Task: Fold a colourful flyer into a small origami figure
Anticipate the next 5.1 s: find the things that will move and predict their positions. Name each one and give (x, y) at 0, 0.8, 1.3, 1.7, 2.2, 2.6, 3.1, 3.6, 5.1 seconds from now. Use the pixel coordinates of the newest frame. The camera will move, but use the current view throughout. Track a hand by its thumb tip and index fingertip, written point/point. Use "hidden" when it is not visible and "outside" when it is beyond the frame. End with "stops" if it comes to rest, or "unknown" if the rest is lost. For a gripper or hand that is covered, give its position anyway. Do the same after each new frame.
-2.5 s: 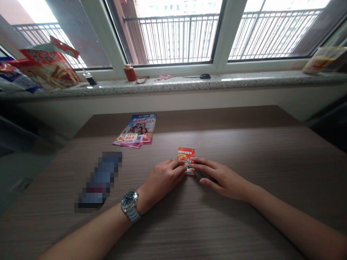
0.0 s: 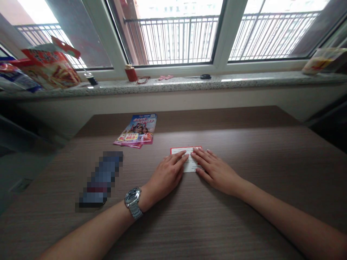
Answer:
left hand: (183, 168)/(190, 156) (182, 168)/(182, 152) (182, 169)/(190, 159) stops

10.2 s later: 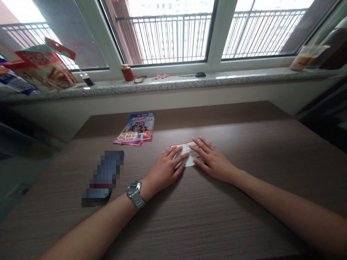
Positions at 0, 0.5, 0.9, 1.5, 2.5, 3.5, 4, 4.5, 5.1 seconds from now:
left hand: (184, 165)/(190, 155) (183, 166)/(190, 154) (183, 165)/(190, 155) (174, 161)/(185, 153) (184, 170)/(185, 157) (181, 167)/(185, 157) (181, 164)/(186, 158) (186, 172)/(187, 159) (180, 161)/(184, 159)

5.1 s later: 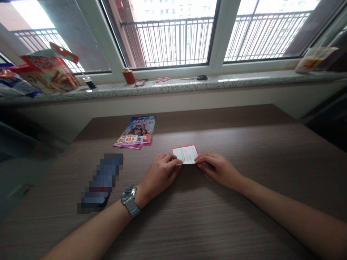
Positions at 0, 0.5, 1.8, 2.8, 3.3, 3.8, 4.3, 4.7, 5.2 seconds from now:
left hand: (180, 166)/(184, 164) (178, 162)/(177, 164) (176, 162)/(183, 157) (185, 177)/(192, 164) (179, 166)/(181, 152) (177, 165)/(184, 157) (181, 169)/(187, 161) (185, 176)/(192, 166) (183, 174)/(188, 160)
right hand: (200, 166)/(196, 165) (200, 162)/(198, 162) (196, 158)/(193, 150) (196, 160)/(192, 156) (196, 161)/(192, 158) (197, 160)/(189, 148) (198, 161)/(189, 155) (200, 160)/(196, 157) (201, 161)/(195, 159)

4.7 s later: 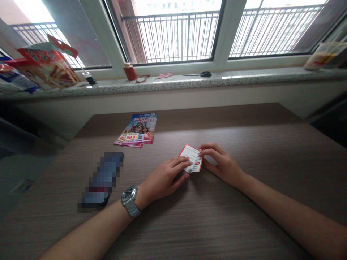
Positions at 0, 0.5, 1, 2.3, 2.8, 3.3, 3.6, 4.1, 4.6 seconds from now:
left hand: (187, 176)/(195, 166) (185, 174)/(190, 160) (188, 179)/(192, 161) (190, 185)/(198, 170) stops
right hand: (203, 160)/(199, 157) (203, 161)/(198, 159) (205, 164)/(197, 163) (202, 156)/(199, 157) (195, 155)/(196, 154) (198, 157)/(194, 156) (201, 168)/(192, 162) stops

